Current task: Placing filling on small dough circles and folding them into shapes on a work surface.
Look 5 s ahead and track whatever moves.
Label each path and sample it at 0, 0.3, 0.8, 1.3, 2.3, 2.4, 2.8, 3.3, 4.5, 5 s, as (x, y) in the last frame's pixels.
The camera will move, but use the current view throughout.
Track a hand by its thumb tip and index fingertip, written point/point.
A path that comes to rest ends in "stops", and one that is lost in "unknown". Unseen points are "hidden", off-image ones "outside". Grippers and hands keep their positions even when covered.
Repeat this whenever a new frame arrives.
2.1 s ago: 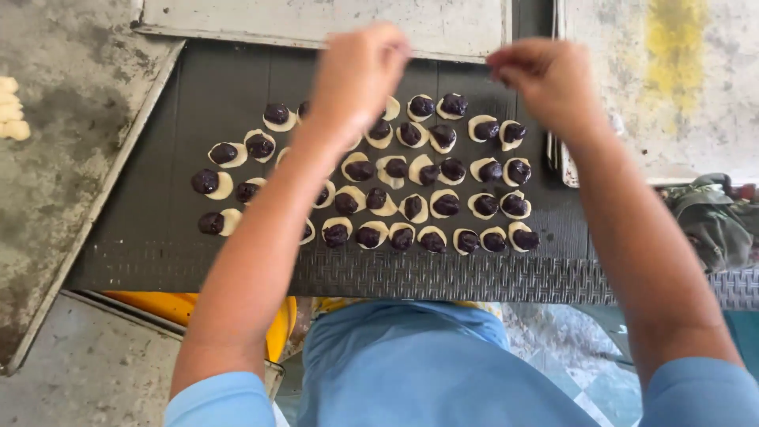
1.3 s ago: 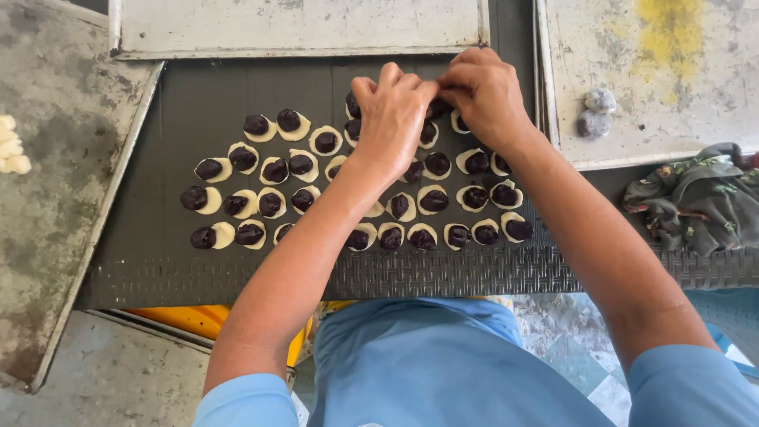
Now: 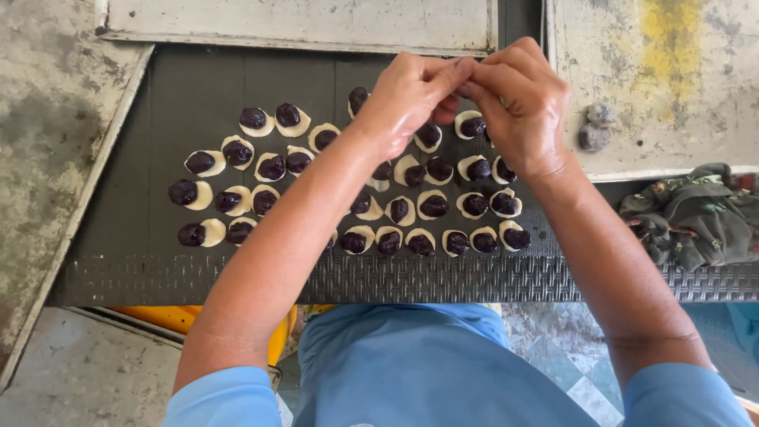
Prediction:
dough circle with purple filling: (455, 90) (464, 81) (459, 84) (455, 88) (438, 92) (436, 92) (429, 94) stops
left hand: (473, 66)/(481, 90) (466, 67)/(463, 71) (451, 87)/(471, 41) (444, 88)/(441, 90) (393, 104)/(389, 107) (393, 109)/(389, 110) (402, 111)/(396, 92) (417, 91)/(409, 103) (387, 90)/(385, 72) (381, 96)/(389, 81)
right hand: (456, 77)/(464, 69) (464, 85)/(477, 72) (466, 74)/(464, 89) (449, 92)/(452, 76) (405, 74)/(405, 72) (401, 95)/(400, 86) (421, 120)/(414, 84) (389, 119)/(402, 64) (414, 106)/(417, 79) (396, 73)/(397, 58)

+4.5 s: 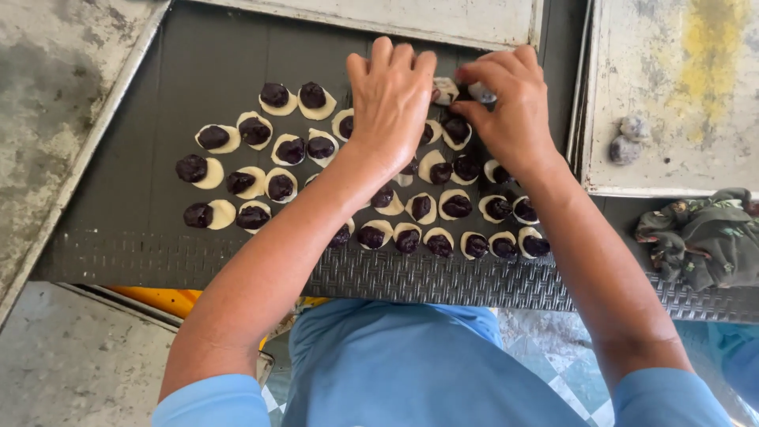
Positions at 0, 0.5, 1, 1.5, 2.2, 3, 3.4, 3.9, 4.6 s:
dough circle with purple filling: hidden hidden (393, 95) (394, 104) hidden hidden (393, 85) (378, 91) (378, 91)
dough circle with purple filling: (344, 125) (344, 125) (344, 125) (344, 125) (344, 125) (344, 125) (344, 125) (344, 125) (317, 113)
left hand: (421, 81)/(423, 61) (416, 87)/(427, 72) (388, 101)/(387, 92) (393, 97)/(385, 100) (410, 70)/(422, 74) (388, 75)/(402, 20) (399, 88)/(386, 91) (318, 69)/(330, 32) (289, 106)/(292, 80)
right hand: (449, 102)/(457, 73) (436, 64)/(440, 48) (393, 63)/(395, 57) (402, 107)/(393, 89) (388, 74)/(401, 74) (392, 87)/(404, 85) (395, 88)/(413, 89) unknown

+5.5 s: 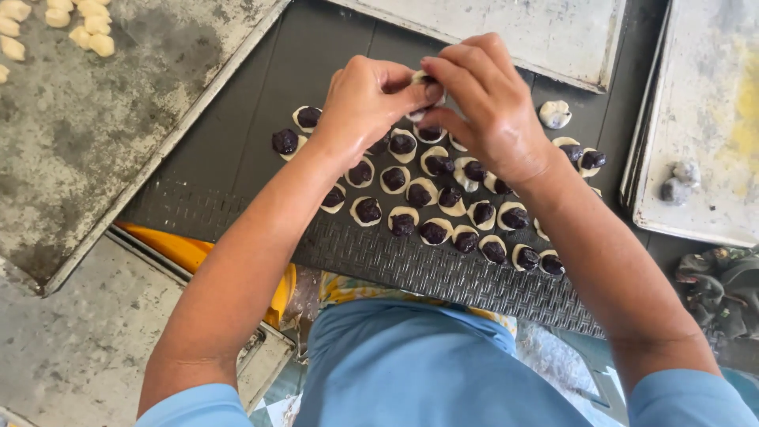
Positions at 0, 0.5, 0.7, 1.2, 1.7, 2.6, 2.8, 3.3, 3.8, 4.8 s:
dough circle with purple filling: (425, 90) (438, 76) (437, 89) (427, 83) (427, 83) (427, 83) hidden hidden hidden hidden
left hand: (445, 84)/(424, 107) (432, 59)/(436, 66) (444, 69)/(446, 82) (399, 81)/(412, 57) (417, 78)/(413, 86) (358, 72)/(371, 46) (366, 88)/(368, 73) (359, 100)/(360, 75) (357, 94)/(376, 84) (390, 81)/(399, 76)
right hand: (407, 121)/(430, 59) (436, 89)/(448, 53) (431, 84)/(439, 80) (430, 91)/(440, 57) (431, 77)/(436, 81) unknown

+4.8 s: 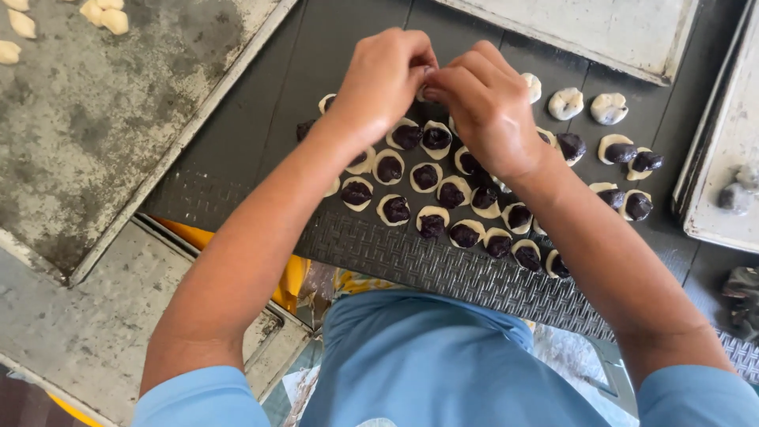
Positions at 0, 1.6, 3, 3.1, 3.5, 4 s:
dough circle with purple filling: (423, 91) (408, 88) stops
dough circle with purple filling: hidden (375, 107) (370, 93) (376, 91) (402, 76) (361, 69)
left hand: (426, 74)/(436, 69) (366, 90)/(369, 64) (380, 94)/(394, 101) (372, 74)/(396, 95) (392, 70)/(396, 53) (366, 57)/(376, 41)

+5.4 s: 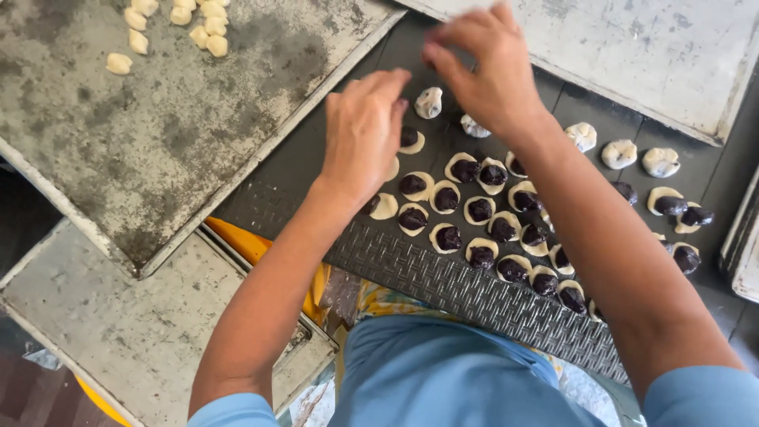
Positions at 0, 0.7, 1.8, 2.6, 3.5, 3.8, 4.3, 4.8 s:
dough circle with purple filling: (410, 140) (410, 140) (410, 150) hidden (451, 165) (448, 158) (438, 154) (424, 151)
left hand: (400, 103)/(407, 80) (437, 117)/(439, 101) (390, 150)/(397, 138) (400, 160)/(405, 124) (451, 152)/(459, 150) (442, 137)/(444, 126) (431, 141)/(447, 133) (400, 141)/(411, 122)
right hand: (416, 58)/(427, 48) (451, 13)/outside (415, 165)/(409, 138) (395, 165)/(393, 163) (438, 176)/(450, 141) (462, 158)/(458, 131) (433, 160)/(445, 145) (426, 155)/(429, 127)

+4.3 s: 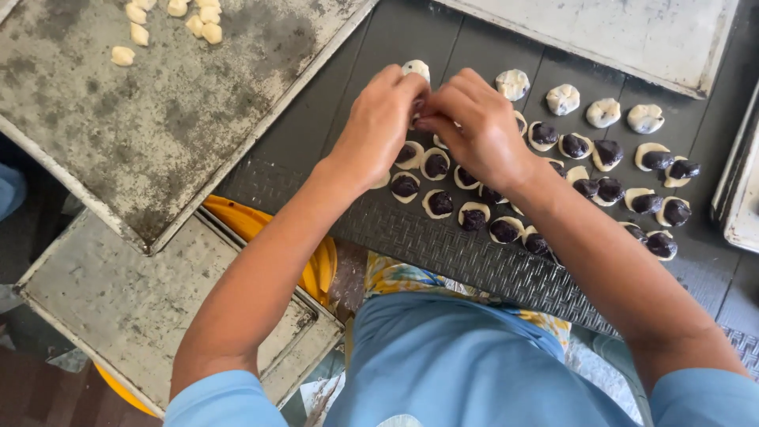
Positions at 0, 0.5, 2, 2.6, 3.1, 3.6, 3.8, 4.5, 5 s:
dough circle with purple filling: (417, 113) (408, 116) (403, 112) (388, 116) (388, 116) (388, 116) hidden hidden hidden
dough circle with purple filling: (366, 135) (366, 135) (366, 135) (366, 135) (365, 144) (368, 153) (359, 146) (351, 120) hidden
left hand: (414, 106)/(427, 97) (386, 111)/(395, 91) (394, 115)/(388, 103) (358, 141)/(345, 115) (365, 158)/(368, 155) (362, 157)/(358, 153) (352, 144)/(364, 124) (346, 117)/(347, 111) (350, 142)/(347, 87)
right hand: (414, 122)/(425, 105) (412, 124)/(412, 95) (424, 110)/(425, 102) (369, 56)/(351, 5) (371, 127)/(371, 123) (369, 163)/(365, 143) (358, 148)/(363, 131) (368, 132)/(358, 107) (364, 120)/(370, 127)

